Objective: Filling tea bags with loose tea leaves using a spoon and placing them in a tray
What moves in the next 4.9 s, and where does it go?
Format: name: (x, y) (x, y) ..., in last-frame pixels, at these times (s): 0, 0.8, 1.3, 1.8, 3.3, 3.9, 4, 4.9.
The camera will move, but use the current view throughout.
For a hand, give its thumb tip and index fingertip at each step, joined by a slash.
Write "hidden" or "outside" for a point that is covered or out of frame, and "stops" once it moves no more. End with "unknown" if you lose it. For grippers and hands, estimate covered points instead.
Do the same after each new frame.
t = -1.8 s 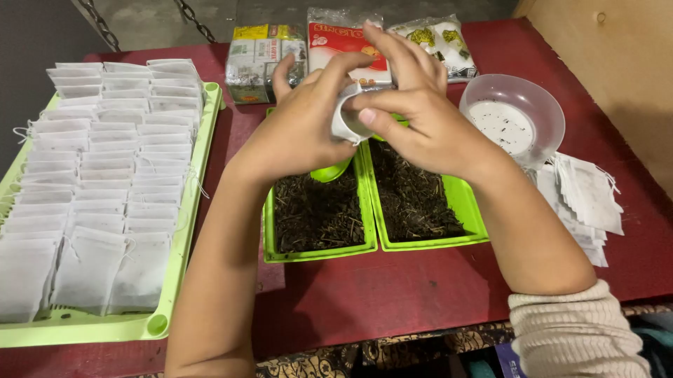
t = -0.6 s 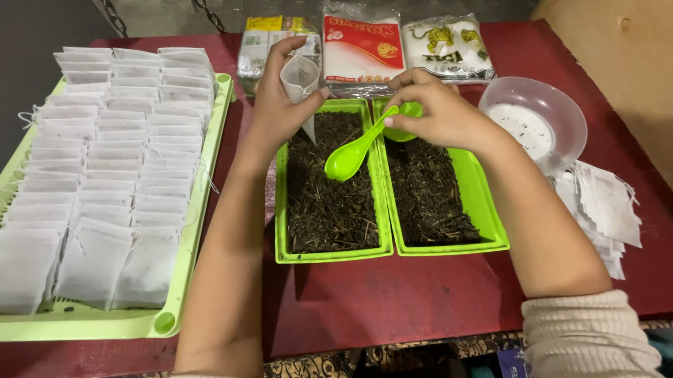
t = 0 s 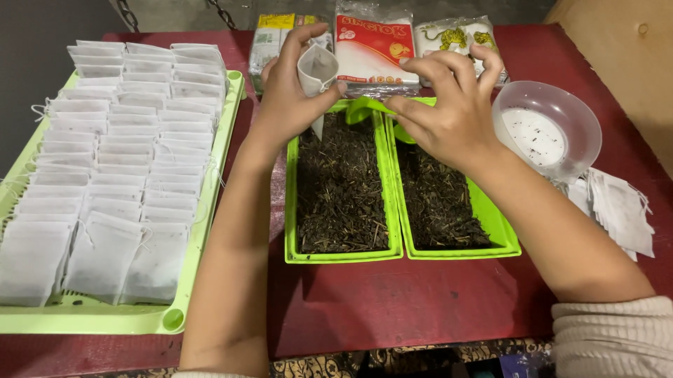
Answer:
white drawstring tea bag: (317, 82) (325, 101) (339, 103) (342, 103) (341, 102) (353, 110) (357, 114) (326, 89)
green plastic spoon: (373, 107) (380, 111) (378, 153) (380, 156) (385, 153) (442, 72) (431, 69) (385, 191)
left hand: (346, 87)/(326, 31) (343, 123)/(347, 54) (362, 123)/(368, 56) (363, 124)/(369, 56) (362, 123)/(366, 54) (372, 136)/(376, 70) (378, 141)/(378, 72) (349, 100)/(337, 38)
right hand: (386, 100)/(391, 106) (410, 104)/(408, 94) (400, 130)/(399, 127) (403, 132)/(399, 132) (411, 113)/(408, 123) (510, 45)/(495, 50) (494, 48)/(482, 45) (405, 162)/(399, 163)

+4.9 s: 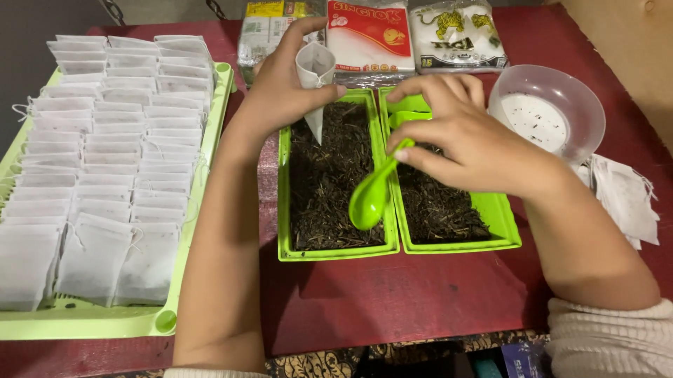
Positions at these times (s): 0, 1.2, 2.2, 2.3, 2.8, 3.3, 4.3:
white drawstring tea bag: (314, 80) (318, 83) (316, 85) (316, 84) (316, 84) (317, 84) (330, 103)
green plastic spoon: (379, 187) (365, 179) (328, 208) (329, 215) (355, 177) (364, 187) (412, 77)
left hand: (340, 91)/(325, 25) (339, 96)/(330, 33) (340, 98)/(327, 35) (339, 98)/(327, 36) (338, 97)/(330, 36) (341, 96)/(330, 36) (352, 127)/(354, 64)
right hand: (398, 156)/(392, 157) (408, 161)/(389, 155) (359, 200)/(354, 192) (356, 207)/(349, 203) (376, 174)/(374, 160) (383, 177)/(387, 175) (469, 45)/(459, 47)

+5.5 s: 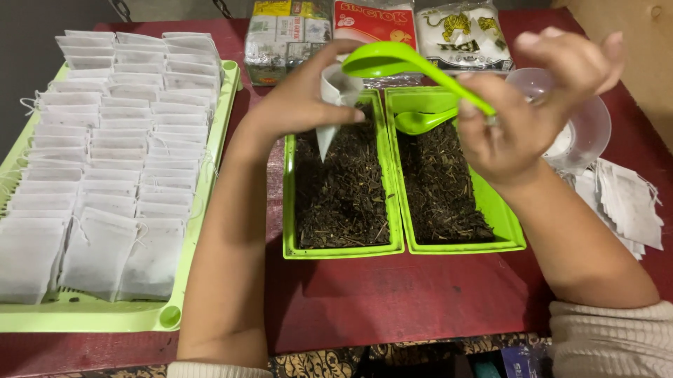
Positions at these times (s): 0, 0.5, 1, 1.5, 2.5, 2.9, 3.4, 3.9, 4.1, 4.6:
white drawstring tea bag: (335, 97) (302, 67) (307, 67) (311, 69) (315, 72) (315, 70) (332, 92) (321, 76) (302, 64) (310, 70)
green plastic spoon: (410, 66) (360, 156) (349, 176) (365, 169) (368, 183) (382, 153) (405, 38) (399, 83) (350, 157) (372, 191)
left hand: (361, 118)/(364, 49) (329, 73)/(305, 12) (336, 73)/(311, 11) (341, 74)/(316, 14) (343, 78)/(323, 20) (340, 79)/(320, 20) (354, 114)/(349, 37) (340, 90)/(334, 22) (331, 70)/(302, 6) (339, 71)/(315, 9)
right hand: (471, 107)/(459, 84) (396, 134)/(394, 132) (390, 154)/(387, 153) (401, 141)/(397, 140) (393, 152)/(390, 155) (425, 114)/(418, 121) (470, 2)/(478, 40) (485, 64)/(470, 64) (385, 128)/(381, 128) (390, 151)/(387, 160)

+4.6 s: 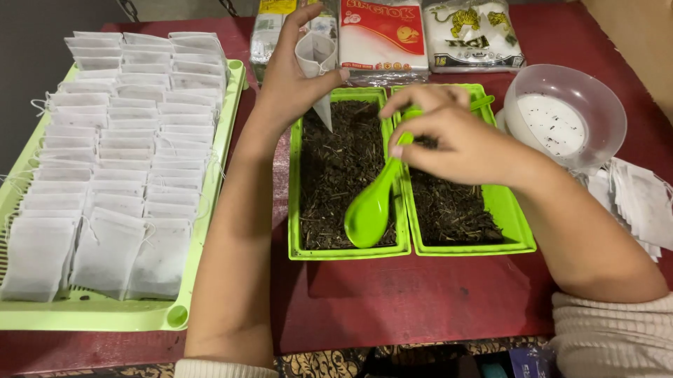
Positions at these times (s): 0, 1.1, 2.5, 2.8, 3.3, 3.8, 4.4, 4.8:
white drawstring tea bag: (317, 69) (391, 108) (387, 69) (382, 65) (394, 72) (398, 58) (400, 49) (403, 49)
green plastic spoon: (379, 194) (380, 139) stops
left hand: (346, 71)/(321, 8) (415, 117)/(437, 32) (398, 114)/(405, 75) (391, 92)/(391, 51) (401, 91)/(409, 71) (400, 105)/(403, 67) (399, 102)/(400, 84) (398, 101)/(402, 86)
right hand: (397, 152)/(394, 161) (402, 146)/(391, 133) (399, 109)/(397, 96) (406, 102)/(409, 89) (401, 110)/(403, 89) (406, 106)/(412, 84) (414, 94)/(422, 83) (411, 98)/(410, 80)

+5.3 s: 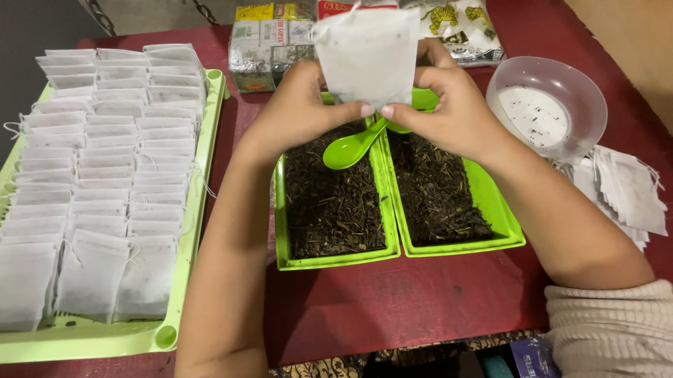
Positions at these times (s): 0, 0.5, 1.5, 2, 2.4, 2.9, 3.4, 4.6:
white drawstring tea bag: (368, 58) (369, 54) (384, 45) (391, 55) (384, 50) (393, 51) (424, 26) (394, 63)
left hand: (372, 110)/(372, 75) (376, 106)/(376, 70) (374, 94)/(365, 82) (371, 99)/(367, 87) (370, 100)/(372, 71) (371, 89)/(362, 96) (386, 94)/(386, 53) (368, 80)/(370, 72)
right hand: (384, 109)/(382, 88) (385, 102)/(389, 91) (395, 94)/(387, 74) (400, 94)/(395, 76) (397, 91)/(394, 81) (396, 93)/(393, 78) (410, 73)/(417, 57) (403, 91)/(400, 68)

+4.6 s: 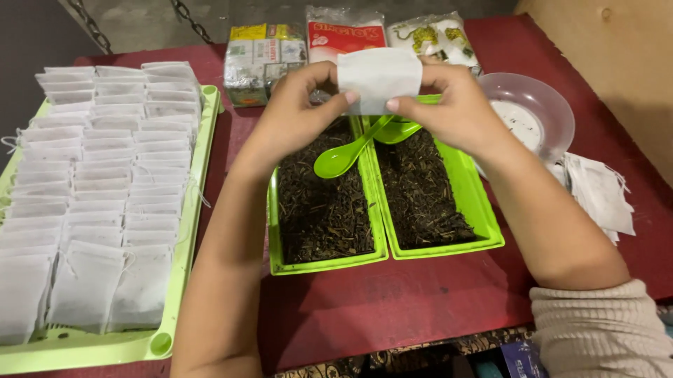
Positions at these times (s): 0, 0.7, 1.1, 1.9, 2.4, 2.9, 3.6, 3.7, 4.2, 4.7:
white drawstring tea bag: (379, 80) (519, 73) (513, 111) (505, 117) (505, 121) stops
left hand: (355, 95)/(357, 88) (318, 112)/(307, 74) (315, 118)/(304, 93) (309, 123)/(302, 100) stops
right hand: (387, 105)/(384, 84) (522, 97)/(527, 64) (525, 124)/(526, 101) (521, 132)/(535, 96) (524, 127)/(531, 102) (547, 105)/(548, 91) (541, 107)/(543, 95) (530, 106)/(539, 98) (509, 103)/(501, 93) (497, 103)/(493, 101)

